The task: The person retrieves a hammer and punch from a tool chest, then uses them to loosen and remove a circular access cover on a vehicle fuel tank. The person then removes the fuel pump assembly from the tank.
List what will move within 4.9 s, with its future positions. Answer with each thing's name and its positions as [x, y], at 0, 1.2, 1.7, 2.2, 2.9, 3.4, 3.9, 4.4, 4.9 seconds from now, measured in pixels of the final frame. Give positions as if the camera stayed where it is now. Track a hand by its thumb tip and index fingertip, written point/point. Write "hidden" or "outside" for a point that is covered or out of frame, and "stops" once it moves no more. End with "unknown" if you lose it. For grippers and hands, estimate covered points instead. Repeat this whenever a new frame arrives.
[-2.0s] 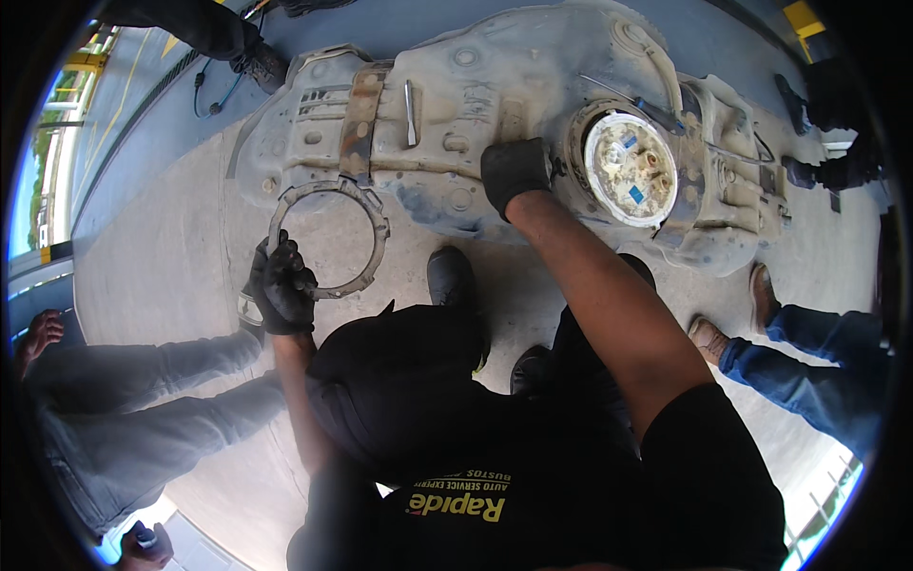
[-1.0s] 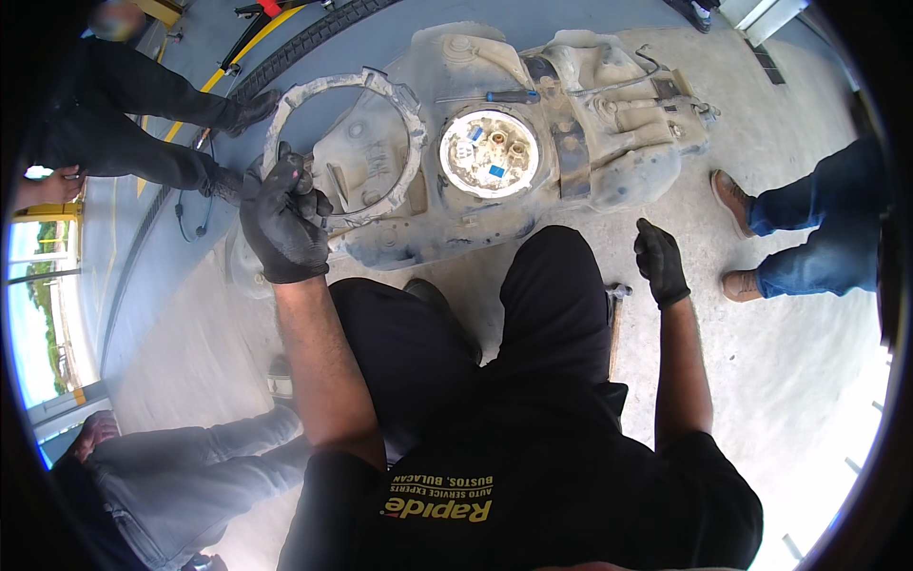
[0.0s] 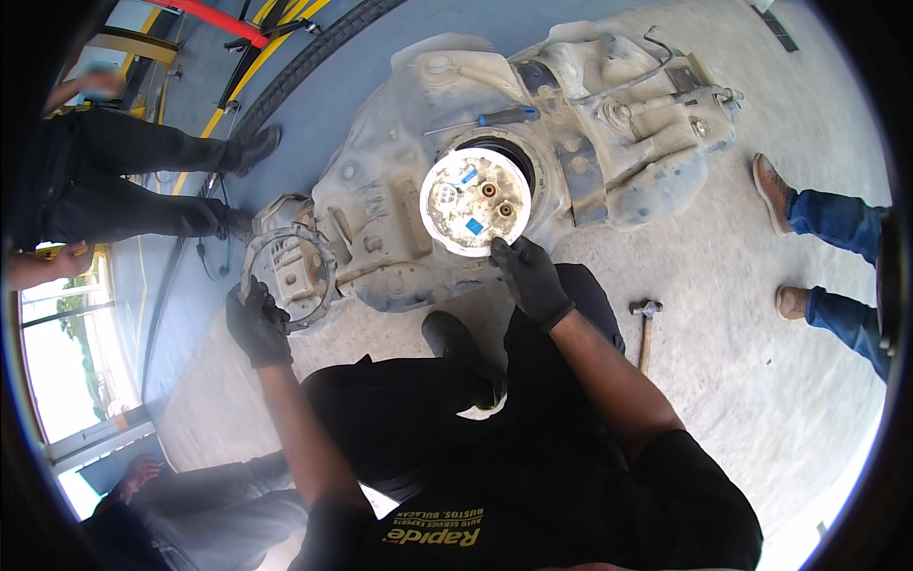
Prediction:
metal lock ring: [288, 277] [361, 241] [371, 236] [360, 236] stops
fuel pump assembly with white cap: [476, 198] [490, 171] [487, 172] stops
left hand: [257, 286]/[252, 280] [333, 238]/[339, 238] [344, 241]/[339, 240] [334, 206]/[326, 200] [453, 180]/[452, 165] [447, 183]/[440, 151] [460, 204]/[429, 142] [467, 206]/[428, 146] [457, 190]/[442, 148]
right hand: [494, 246]/[489, 252] [559, 173]/[560, 187] [556, 171]/[557, 190] [549, 185]/[548, 203] [539, 196]/[537, 213] [535, 185]/[542, 203] [542, 177]/[550, 201] [545, 177]/[548, 195] [539, 175]/[552, 193]

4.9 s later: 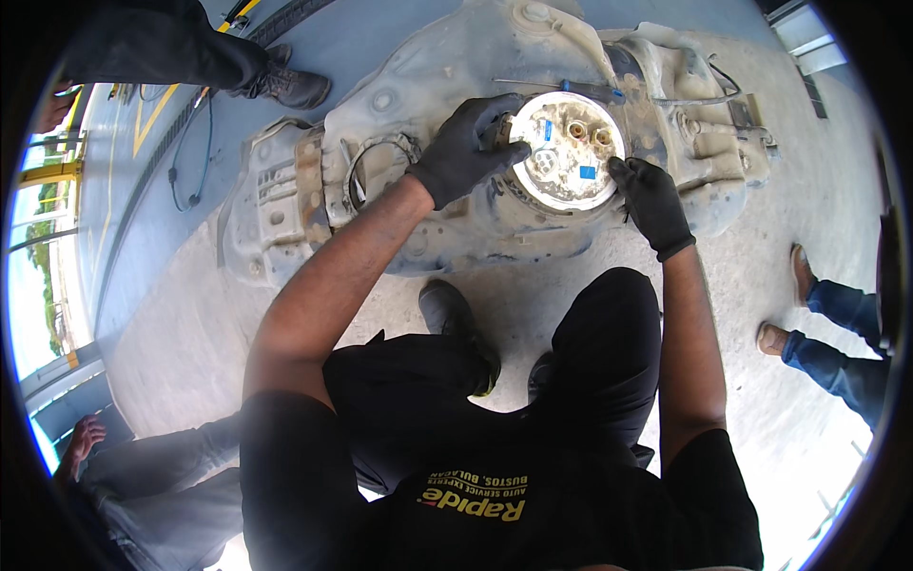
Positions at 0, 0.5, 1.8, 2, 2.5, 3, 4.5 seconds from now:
fuel pump assembly with white cap: [566, 150] [572, 151] [554, 133] [556, 133] [583, 134] [613, 154] [585, 121]
left hand: [525, 153]/[513, 101] [525, 156]/[546, 124] [553, 171]/[554, 66] [549, 176]/[557, 63] [565, 189]/[578, 56] [572, 232]/[625, 83] [487, 184]/outside
right hand: [613, 161]/[615, 182] [679, 145]/[676, 170] [669, 145]/[665, 153] stops

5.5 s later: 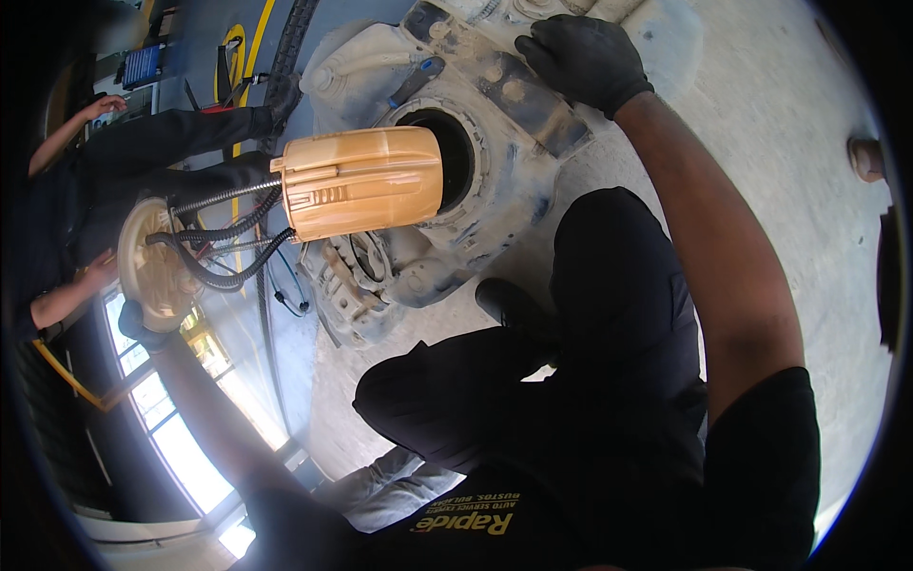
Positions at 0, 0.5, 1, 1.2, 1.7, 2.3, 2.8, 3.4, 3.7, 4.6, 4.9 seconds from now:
fuel pump assembly with white cap: [288, 211] [294, 223] [308, 221] [313, 199] [334, 193] [343, 207] [360, 191] [357, 201] [349, 215] [357, 212] [360, 219]
left hand: [143, 282]/[145, 217] [165, 325]/[179, 263] [174, 341]/[190, 276] [154, 335]/[173, 259] [166, 324]/[177, 262] [208, 321]/[219, 251] [234, 310]/[240, 248] [235, 312]/[239, 261] [240, 307]/[244, 263] [248, 309]/[252, 267] [254, 300]/[264, 245]
right hand: [523, 45]/[543, 46] [523, 45]/[547, 52] [524, 43]/[549, 49] [526, 42]/[546, 45] [531, 30]/[552, 33] outside/[559, 10] [568, 32]/outside [562, 24]/outside [506, 12]/[508, 6] [520, 1]/outside [473, 6]/[495, 19]

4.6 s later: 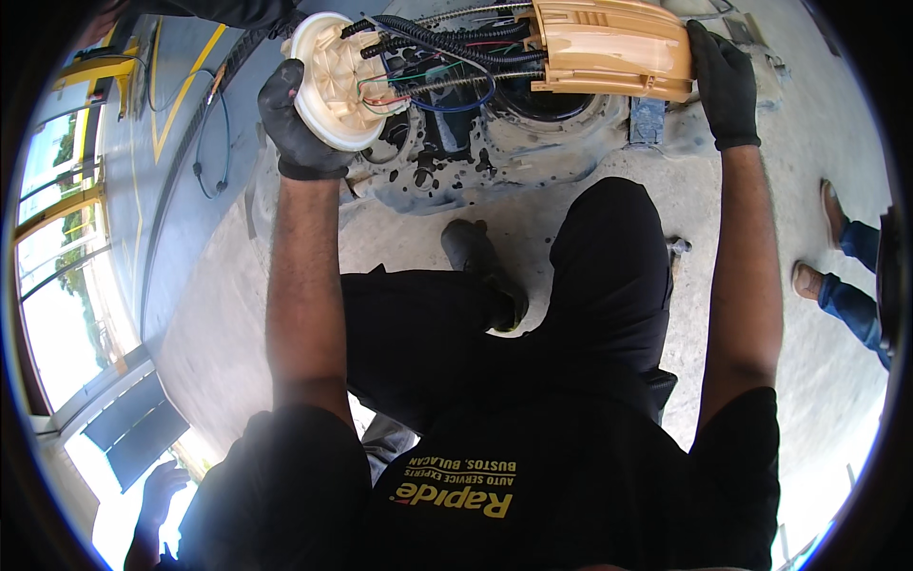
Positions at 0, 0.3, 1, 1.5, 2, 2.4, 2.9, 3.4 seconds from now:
fuel pump assembly with white cap: [494, 60] [491, 67] [513, 67] [506, 48] [500, 40] [507, 29] [532, 25] [593, 52]
left hand: [269, 80]/[328, 28] [266, 85]/[328, 31] [265, 83]/[339, 30] [284, 104]/[344, 48] [300, 117]/[356, 62] [278, 108]/[341, 43] [272, 55]/outside [456, 84]/outside
right hand: [696, 41]/[689, 23] [689, 23]/[683, 37] outside/[706, 18] outside outside outside [749, 144]/[729, 159] [735, 174]/[716, 187]

